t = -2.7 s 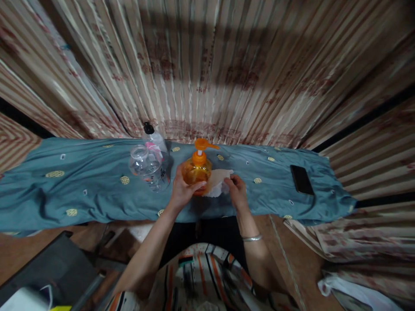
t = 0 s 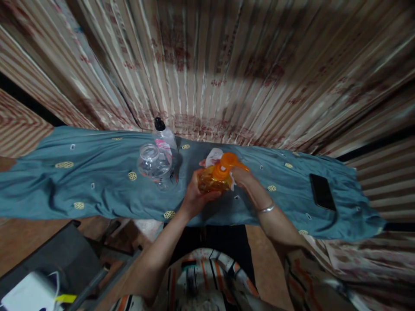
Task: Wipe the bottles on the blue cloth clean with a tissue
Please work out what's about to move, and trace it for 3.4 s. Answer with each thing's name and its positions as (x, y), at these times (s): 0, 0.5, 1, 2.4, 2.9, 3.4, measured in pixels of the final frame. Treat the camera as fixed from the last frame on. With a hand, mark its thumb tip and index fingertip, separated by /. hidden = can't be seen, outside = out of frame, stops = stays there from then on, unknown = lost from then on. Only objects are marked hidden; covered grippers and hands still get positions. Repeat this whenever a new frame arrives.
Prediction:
orange pump bottle: (217, 175) (210, 172) (215, 173) (222, 168) (220, 176) (219, 173)
white tissue: (215, 159) (230, 172) (230, 184) (229, 176) (235, 183) (235, 181)
left hand: (215, 184)/(210, 171) (212, 182)/(207, 168) (214, 184)/(208, 168) (218, 214)/(208, 190) (211, 206)/(202, 183) (213, 195)/(207, 178)
right hand: (209, 161)/(209, 167) (214, 177)/(215, 171) (214, 187)/(208, 191) (208, 177)/(219, 169) (208, 186)/(210, 178) (207, 183)/(208, 178)

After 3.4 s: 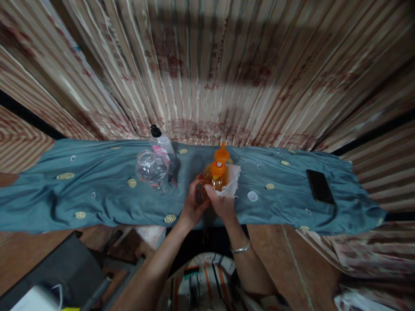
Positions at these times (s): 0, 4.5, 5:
orange pump bottle: (216, 175) (216, 185) (210, 185)
white tissue: (231, 181) (231, 175) (226, 190)
right hand: (204, 185)/(205, 180) (219, 167)/(213, 172) (216, 176)/(207, 185)

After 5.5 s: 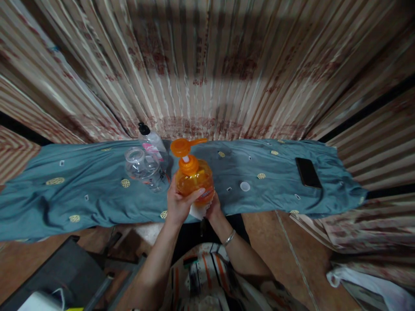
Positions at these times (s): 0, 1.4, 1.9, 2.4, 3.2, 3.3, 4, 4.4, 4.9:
orange pump bottle: (193, 177) (171, 186) (204, 170) (224, 160) (257, 141) stops
white tissue: (199, 211) (213, 186) (199, 184) (199, 184) (199, 184) (199, 184) (199, 188) (192, 190) (208, 193)
small bottle with pink label: (154, 147) (154, 147) (154, 147) (154, 147) (154, 147) (154, 147) (154, 147) (153, 145) (185, 148)
black bottle cap: (144, 129) (144, 129) (144, 129) (144, 129) (144, 129) (144, 129) (144, 129) (143, 130) (191, 130)
left hand: (205, 189)/(187, 169) (188, 199)/(169, 184) unknown
right hand: (205, 180)/(197, 182) (196, 193)/(199, 178) (198, 209)/(213, 173) (213, 184)/(232, 161) (240, 153)/(259, 146) (240, 153)/(259, 146) (225, 170)/(245, 156) (142, 148)/(152, 123) (177, 145)/(188, 137)

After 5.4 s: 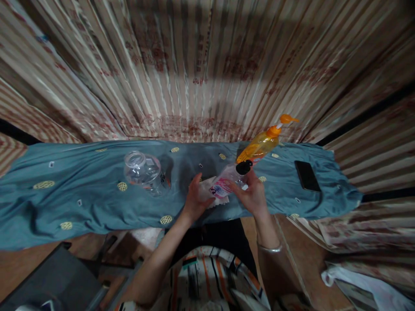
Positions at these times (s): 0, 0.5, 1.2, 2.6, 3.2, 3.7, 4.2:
small bottle with pink label: (228, 181) (213, 185) (212, 186) (212, 186) (212, 187) (212, 187) hidden
black bottle cap: (244, 167) (223, 171) (219, 175) stops
right hand: (225, 180)/(234, 170) (213, 173)/(221, 156) (208, 180)/(216, 162) (215, 181)/(219, 171) stops

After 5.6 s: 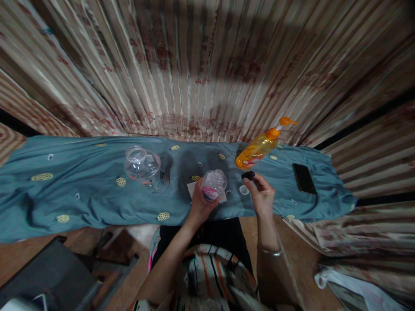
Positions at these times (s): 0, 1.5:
black bottle cap: (248, 175) (235, 184)
left hand: (215, 193)/(207, 179) (169, 213)/(148, 198)
right hand: (243, 179)/(246, 174) (209, 191)/(218, 182)

